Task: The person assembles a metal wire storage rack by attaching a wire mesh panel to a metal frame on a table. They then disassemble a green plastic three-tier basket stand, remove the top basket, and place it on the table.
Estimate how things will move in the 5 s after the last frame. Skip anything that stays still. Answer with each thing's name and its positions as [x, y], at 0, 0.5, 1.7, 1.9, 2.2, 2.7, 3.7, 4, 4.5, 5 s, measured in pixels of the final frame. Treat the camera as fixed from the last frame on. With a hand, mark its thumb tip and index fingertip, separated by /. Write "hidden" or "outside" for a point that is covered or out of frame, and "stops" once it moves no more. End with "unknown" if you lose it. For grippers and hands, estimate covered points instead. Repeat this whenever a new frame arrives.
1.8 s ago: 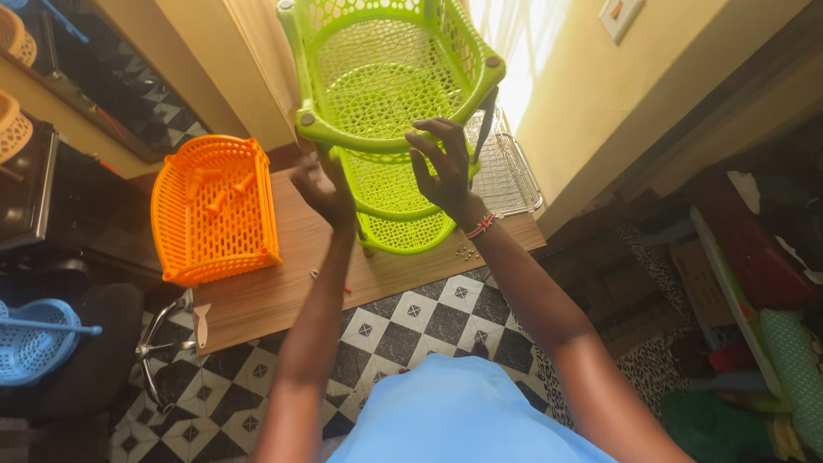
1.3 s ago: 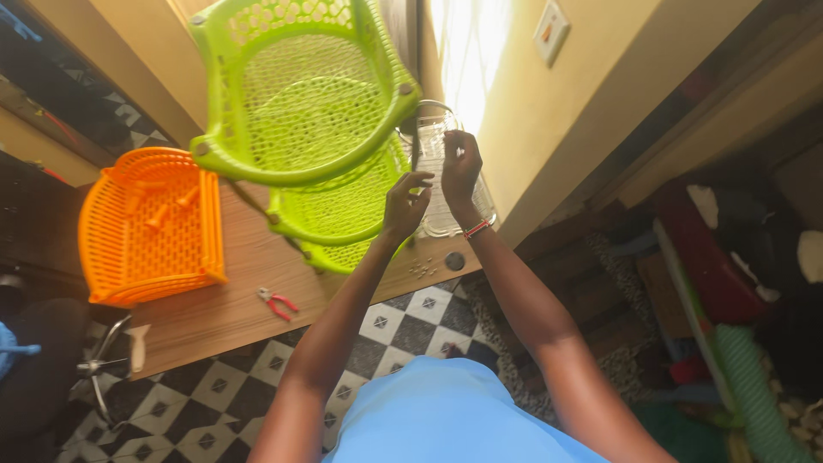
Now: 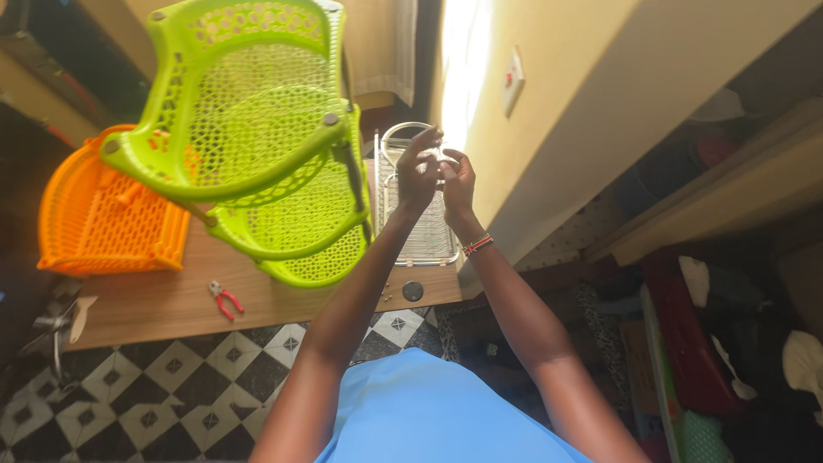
green plastic top basket: [238, 96] [238, 96] [238, 96] [238, 96] [238, 96] [238, 96] [246, 106] [224, 103] [169, 109] [191, 112]
green tiered basket stand with brown posts: [289, 199] [289, 199] [289, 199] [289, 199] [289, 199] [289, 199] [277, 218] [276, 215] stops
left hand: [431, 158]/[434, 127] [230, 217]/[222, 215] [149, 177]/[117, 134] [150, 173]/[113, 135] [136, 176]/[108, 142] [126, 170]/[132, 154] [204, 172]/[208, 174] [213, 175]/[218, 172] [196, 193]/[135, 162] [242, 203]/[131, 182]
right hand: [444, 165]/[444, 153] [282, 212]/[286, 205] [165, 179]/[169, 179] [159, 186]/[162, 175] [160, 180]/[172, 190] [183, 200]/[186, 189] [194, 162]/[182, 122] [183, 168]/[163, 121] [129, 161]/[131, 137] [347, 145]/[352, 124]

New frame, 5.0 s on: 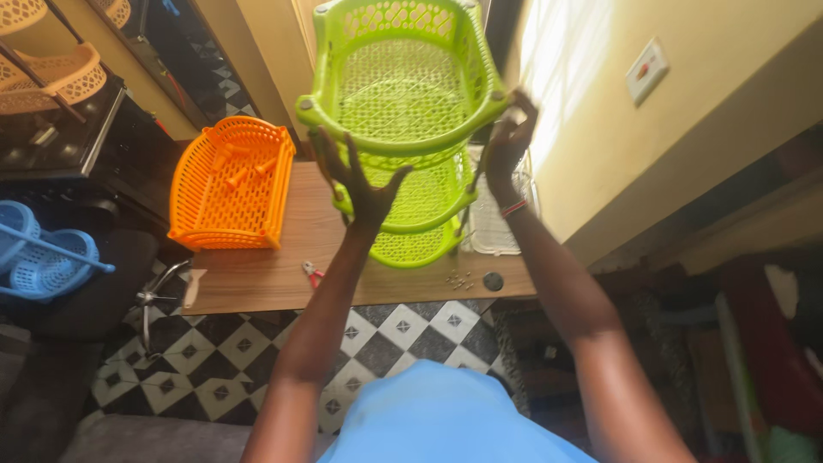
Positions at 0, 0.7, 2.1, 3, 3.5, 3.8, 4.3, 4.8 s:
green plastic top basket: [401, 75] [414, 61] [322, 60] [325, 44] [310, 54] [310, 54] [316, 60] [307, 60]
green tiered basket stand with brown posts: [405, 190] [427, 171] [352, 166] [364, 152] [367, 160] stops
left hand: [409, 167]/[341, 139] [377, 123]/[370, 118] [281, 147]/[254, 123] [411, 120]/[384, 111] [437, 94]/[411, 81] [432, 90]/[405, 78] [438, 88]/[426, 86] [435, 93]/[427, 90]
right hand: [511, 112]/[516, 92] [511, 100]/[482, 96] [378, 100]/[382, 90] [445, 66]/[438, 58] [422, 74]/[410, 81] [425, 70]/[421, 71] [431, 58]/[416, 45] [438, 43]/[425, 45]

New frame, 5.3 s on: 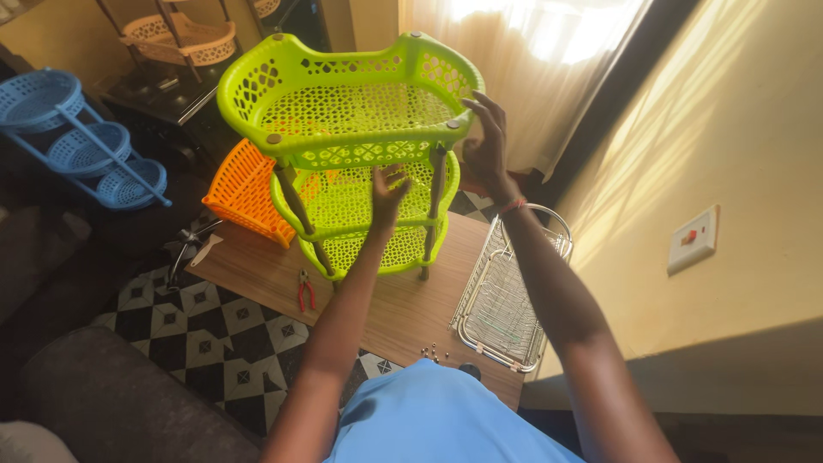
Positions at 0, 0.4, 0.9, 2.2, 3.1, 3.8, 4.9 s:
green plastic top basket: [351, 100] [351, 100] [353, 109] [394, 150] [372, 166] stops
green tiered basket stand with brown posts: [366, 206] [366, 206] [358, 208] [371, 237] [374, 248] stops
left hand: [410, 181]/[387, 158] [313, 203]/[312, 195] [286, 206]/[302, 199] [310, 245]/[316, 239] [300, 181]/[307, 162] [307, 170]/[326, 183] [373, 141]/[393, 132]
right hand: [476, 139]/[466, 105] [394, 183]/[387, 179] [321, 219]/[324, 197] [417, 226]/[420, 232] [318, 205]/[333, 193] [342, 233]/[362, 220] [349, 144]/[372, 159]

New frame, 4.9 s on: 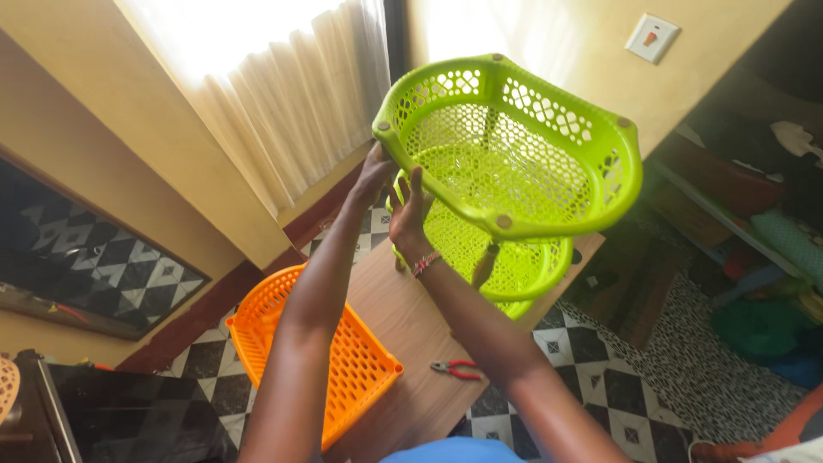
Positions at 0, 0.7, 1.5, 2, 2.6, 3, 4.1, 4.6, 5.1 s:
green plastic top basket: [508, 152] [519, 132] [514, 136] [514, 136] [514, 134] [480, 98] [411, 96] [291, 173] [208, 272]
left hand: [404, 155]/[400, 135] [407, 142]/[411, 140] [404, 138]/[406, 141] [413, 135]/[410, 147] [408, 133]/[412, 134] [401, 140]/[403, 135] [280, 158]/[304, 129] [270, 273]/[271, 254] [280, 349]/[261, 330]
right hand: [417, 170]/[420, 168] [438, 152]/[435, 152] [382, 127]/[387, 111] [396, 142]/[396, 84] [399, 123]/[400, 80] [386, 82]/[383, 32] [368, 150]/[352, 123] [362, 221]/[351, 218] [342, 281]/[330, 242]

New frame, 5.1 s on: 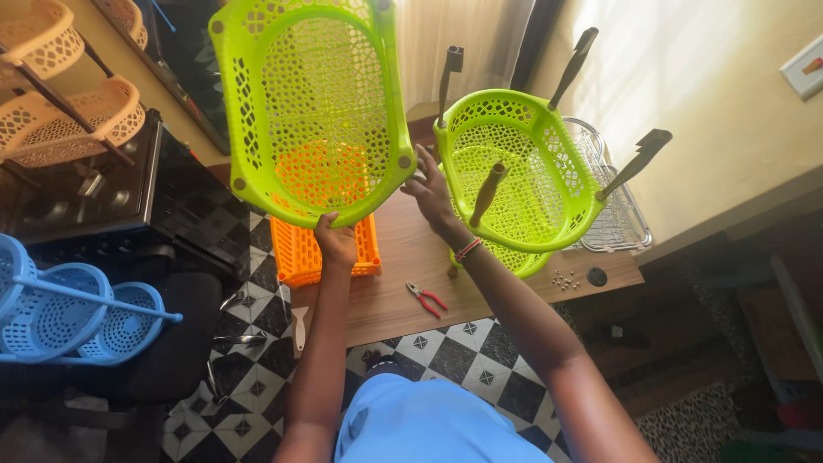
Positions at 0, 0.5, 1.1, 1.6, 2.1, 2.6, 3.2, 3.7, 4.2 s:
green plastic top basket: [315, 109] [317, 148] [320, 196] [346, 206] [345, 196] [301, 222] [279, 348] outside outside
orange plastic basket with small parts: [324, 215] [324, 215] [324, 215] [303, 227] [301, 217] [264, 262] [252, 424] outside outside
left hand: [335, 212]/[327, 192] [327, 239]/[316, 229] [322, 273]/[318, 263] [300, 274]/[315, 270] [315, 278]/[320, 274] [310, 322]/[308, 314] [348, 452]/[335, 448] outside outside
right hand: [409, 184]/[416, 147] [392, 203]/[396, 187] [364, 252]/[362, 249] [390, 265]/[389, 258] [393, 260]/[391, 254] [375, 270]/[365, 263] [386, 352]/[369, 354] outside outside

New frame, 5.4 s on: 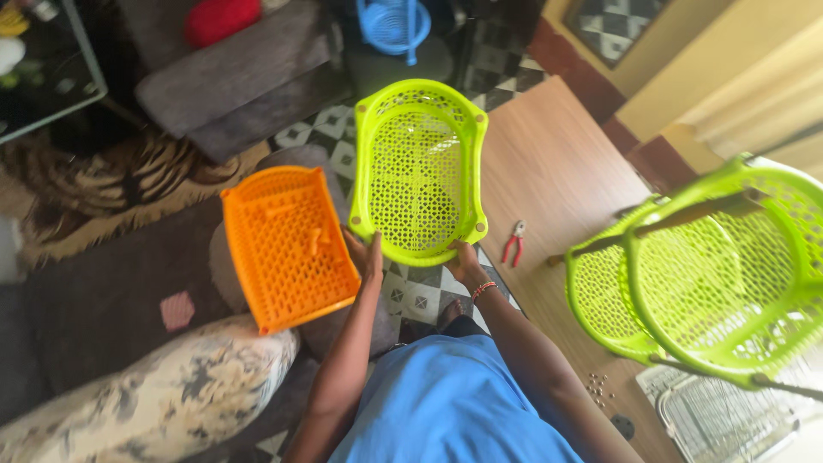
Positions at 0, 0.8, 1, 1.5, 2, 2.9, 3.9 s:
green plastic top basket: [418, 174] [510, 131] [519, 128] [523, 119] stops
left hand: [376, 229]/[341, 223] [474, 177]/[465, 169] [481, 170]/[474, 161] [482, 154]/[475, 146] [471, 144]/[456, 123] [599, 204]/[607, 200] [661, 217]/[638, 222]
right hand: [447, 243]/[439, 231] [525, 189]/[529, 190] [525, 190]/[533, 191] [519, 177]/[526, 177] [528, 192]/[534, 193] [653, 234]/[672, 224] [604, 224]/[631, 209]

